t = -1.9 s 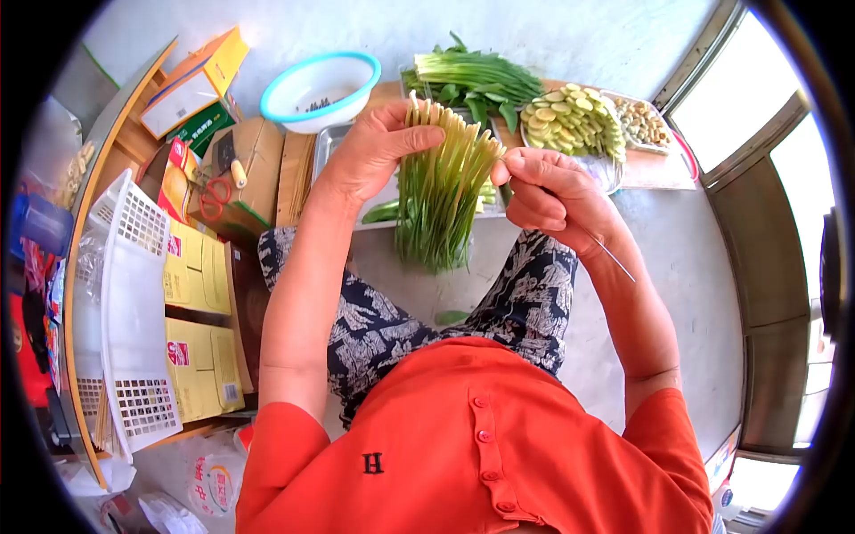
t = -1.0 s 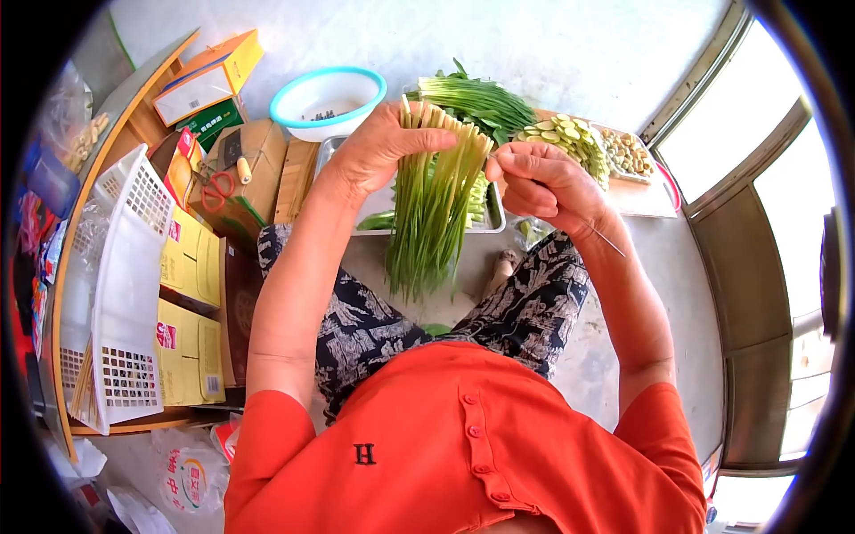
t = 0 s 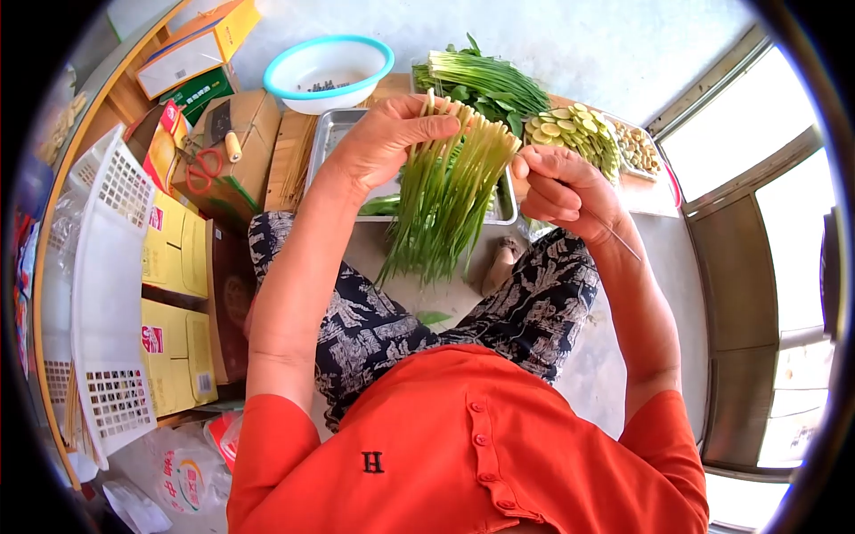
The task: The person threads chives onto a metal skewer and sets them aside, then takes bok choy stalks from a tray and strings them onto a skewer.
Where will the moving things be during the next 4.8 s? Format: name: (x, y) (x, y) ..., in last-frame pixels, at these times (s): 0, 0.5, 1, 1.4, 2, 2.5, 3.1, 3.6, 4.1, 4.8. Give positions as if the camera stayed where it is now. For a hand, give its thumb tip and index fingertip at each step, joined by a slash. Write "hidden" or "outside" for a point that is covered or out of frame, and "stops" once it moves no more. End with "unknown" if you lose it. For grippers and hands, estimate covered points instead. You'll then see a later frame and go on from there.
bunch of chives on a metal skewer: (450, 180) (450, 180) (428, 180) (424, 182) (421, 180) (423, 165) (558, 25) (488, 71) stops
left hand: (453, 123)/(464, 115) (469, 141)/(474, 128) (447, 136)/(454, 125) (442, 133)/(448, 121) (441, 130)/(445, 117) (426, 124)/(433, 109) (375, 94)/(387, 99) (397, 115)/(404, 114) (412, 120)/(417, 121) outside

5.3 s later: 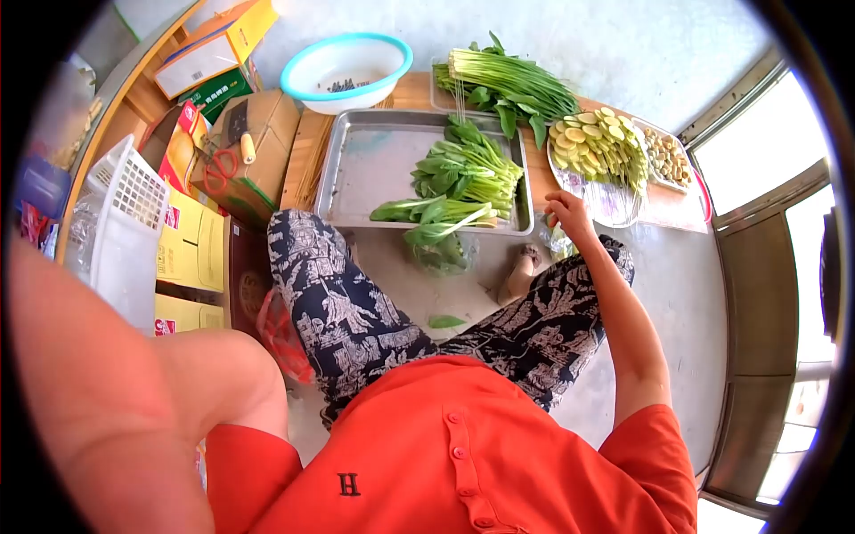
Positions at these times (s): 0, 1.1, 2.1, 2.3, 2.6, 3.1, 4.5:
pile of bok choy: (465, 174) (465, 174) (469, 184) (461, 194) stops
left hand: (114, 440)/(34, 283) (256, 270)/(209, 186) (452, 249)/(457, 236) (450, 246)/(455, 235) (456, 236)/(455, 221) (332, 175)/(333, 173) (305, 219)/(310, 224)
right hand: (553, 206)/(547, 202) (543, 207)/(537, 203) (486, 156)/(500, 159) (468, 169)/(472, 157) (476, 155)/(477, 138) (508, 190)/(504, 177) (488, 222)/(483, 218)

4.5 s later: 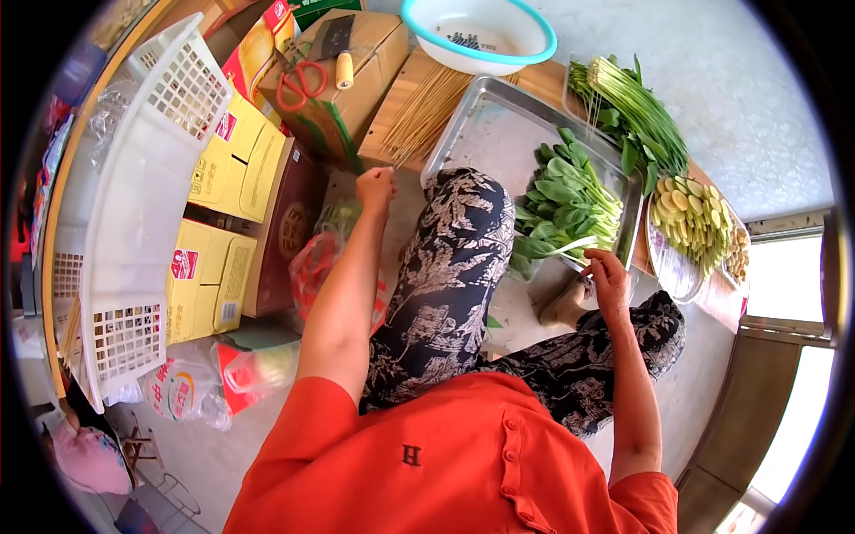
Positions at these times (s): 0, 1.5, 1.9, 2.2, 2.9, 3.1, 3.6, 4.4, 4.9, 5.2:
thin metal skewer: hidden (674, 261) (670, 278) (667, 282) (664, 282) (662, 281) (657, 282) (655, 289) (654, 293) (660, 279)
handful of bok choy stalks: hidden hidden hidden hidden (591, 211) (588, 205) (576, 176) (590, 214) (576, 235) (572, 222)
left hand: (391, 166)/(393, 172) (584, 253)/(582, 245) (574, 252)/(581, 244) (599, 245)/(606, 238) (592, 231)/(600, 219) (594, 224)/(601, 210) (595, 182)/(592, 175) (606, 233)/(602, 215) (591, 248)/(590, 235) (592, 201)/(590, 195)
right hand: (595, 261)/(590, 253) (686, 256)/(678, 243) (694, 266)/(684, 252) (690, 270)/(681, 257) (683, 268)/(676, 258) (682, 267)/(672, 256) (674, 267)/(663, 258) (672, 263)/(659, 256) (671, 264)/(658, 258) (665, 266)/(651, 260)

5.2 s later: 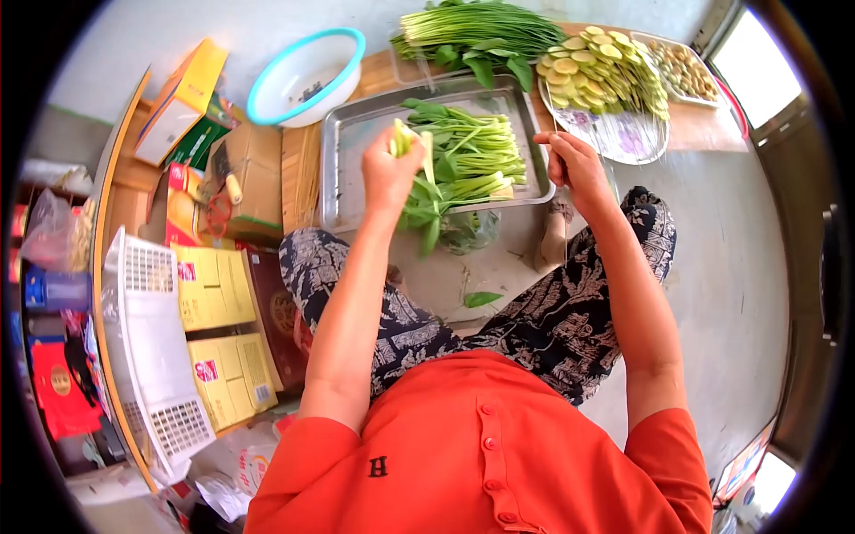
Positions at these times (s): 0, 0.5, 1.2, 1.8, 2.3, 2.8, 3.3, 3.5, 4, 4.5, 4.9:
thin metal skewer: (562, 154) (456, 270) (429, 290) (440, 275) (426, 211) (416, 185) (444, 181) (435, 192) (462, 276) (439, 297) (440, 297)
handful of bok choy stalks: (414, 176) (357, 209) (346, 224) (365, 234) (403, 237) (392, 248) (332, 252) (369, 256) (353, 240) stops
left hand: (418, 144)/(413, 141) (357, 169)/(349, 164) (350, 187)/(341, 184) (374, 203)/(364, 199) (423, 230)/(403, 211) (411, 229)/(406, 217) (341, 214)/(335, 211) (389, 222)/(386, 212) (361, 202)/(357, 191) (354, 198)/(349, 187) (354, 198)/(350, 190)
right hand: (554, 137)/(536, 142) (439, 254)/(420, 242) (403, 262)/(387, 252) (406, 226)/(391, 237) (398, 220)/(404, 208) (401, 214)/(416, 215) (421, 194)/(431, 200) (406, 199)/(417, 206) (427, 232)/(414, 230) (415, 268)/(405, 262) (414, 266)/(404, 260)

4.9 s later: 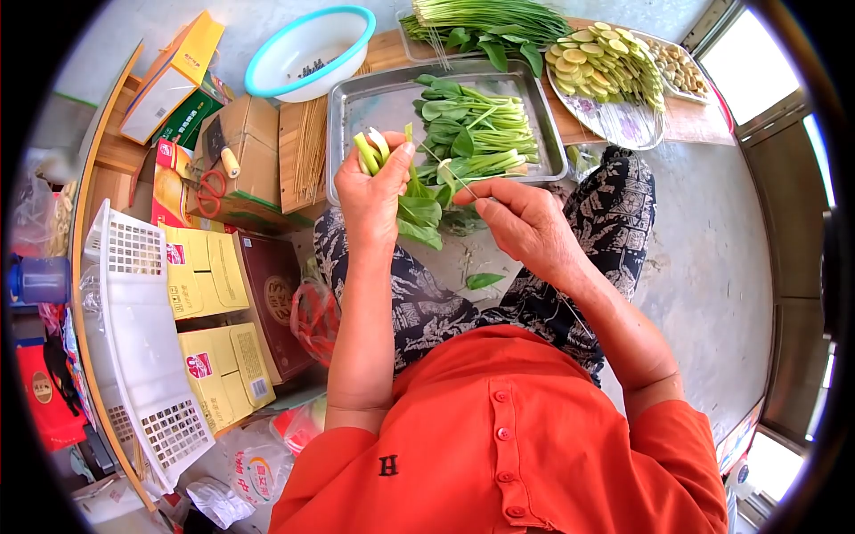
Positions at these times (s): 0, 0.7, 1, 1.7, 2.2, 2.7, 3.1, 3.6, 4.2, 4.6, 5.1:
thin metal skewer: (508, 238) (512, 238) (516, 205) (507, 141) (533, 217) (510, 238) (508, 237) (514, 196) (509, 181) (530, 224) (508, 236)
handful of bok choy stalks: (402, 187) (411, 186) (423, 203) (410, 211) (412, 192) (402, 186) (404, 187) (421, 207) (437, 207) (410, 195) (410, 188)
left hand: (409, 146)/(401, 139) (424, 149)/(419, 145) (448, 167)/(444, 159) (427, 165)/(431, 158) (430, 149)/(421, 141) (416, 140)/(402, 135) (417, 142)/(403, 138) (449, 178)/(447, 169) (463, 173)/(468, 166) (419, 149)/(417, 145) (414, 138)/(411, 136)
right hand: (484, 206)/(467, 204) (484, 199)/(464, 204) (485, 165)/(477, 169) (490, 144)/(487, 140) (504, 164)/(489, 159) (492, 208)/(475, 203) (488, 206)/(472, 202) (479, 171)/(474, 166) (474, 162)/(473, 160) (503, 171)/(486, 172) (487, 206)/(469, 208)

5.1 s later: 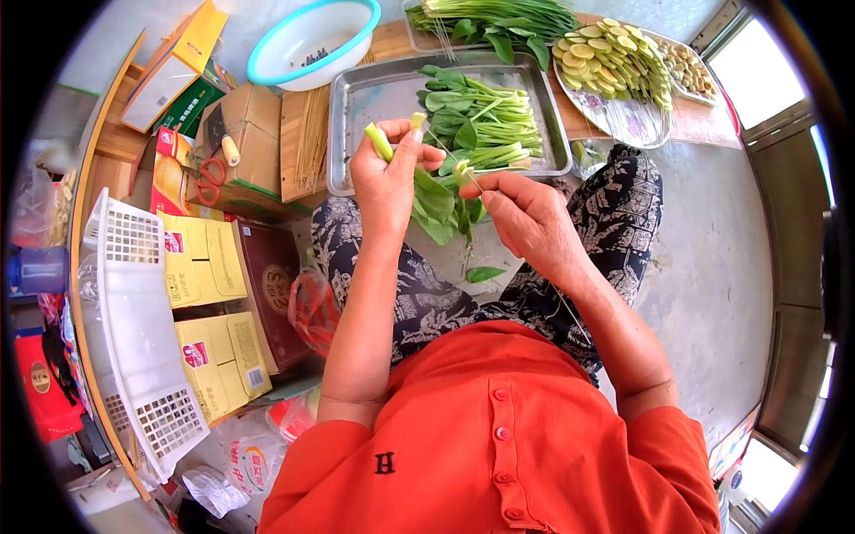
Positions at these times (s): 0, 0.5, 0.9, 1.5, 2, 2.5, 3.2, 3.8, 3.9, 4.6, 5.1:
thin metal skewer: (510, 230) (511, 228) (508, 225) (512, 180) (510, 178) (531, 160) (531, 221) (525, 224) (524, 224) (533, 226) (546, 223)
handful of bok choy stalks: (413, 179) (415, 177) (435, 180) (444, 205) (443, 208) (384, 163) (406, 156) (409, 155) (408, 156) (418, 170) (404, 167)
left hand: (417, 129)/(414, 127) (419, 128)/(416, 127) (442, 141)/(440, 138) (481, 183)/(484, 172) (476, 180)/(493, 177) (427, 141)/(432, 135) (408, 128)/(420, 117) (408, 124)/(425, 115) (407, 125)/(424, 115) (435, 149)/(445, 136) (394, 124)/(426, 124)
right hand: (491, 198)/(472, 200) (490, 196)/(473, 196) (483, 178)/(468, 181) (477, 157)/(473, 152) (474, 166)/(473, 165) (496, 142)/(497, 140) (508, 187)/(485, 189) unknown

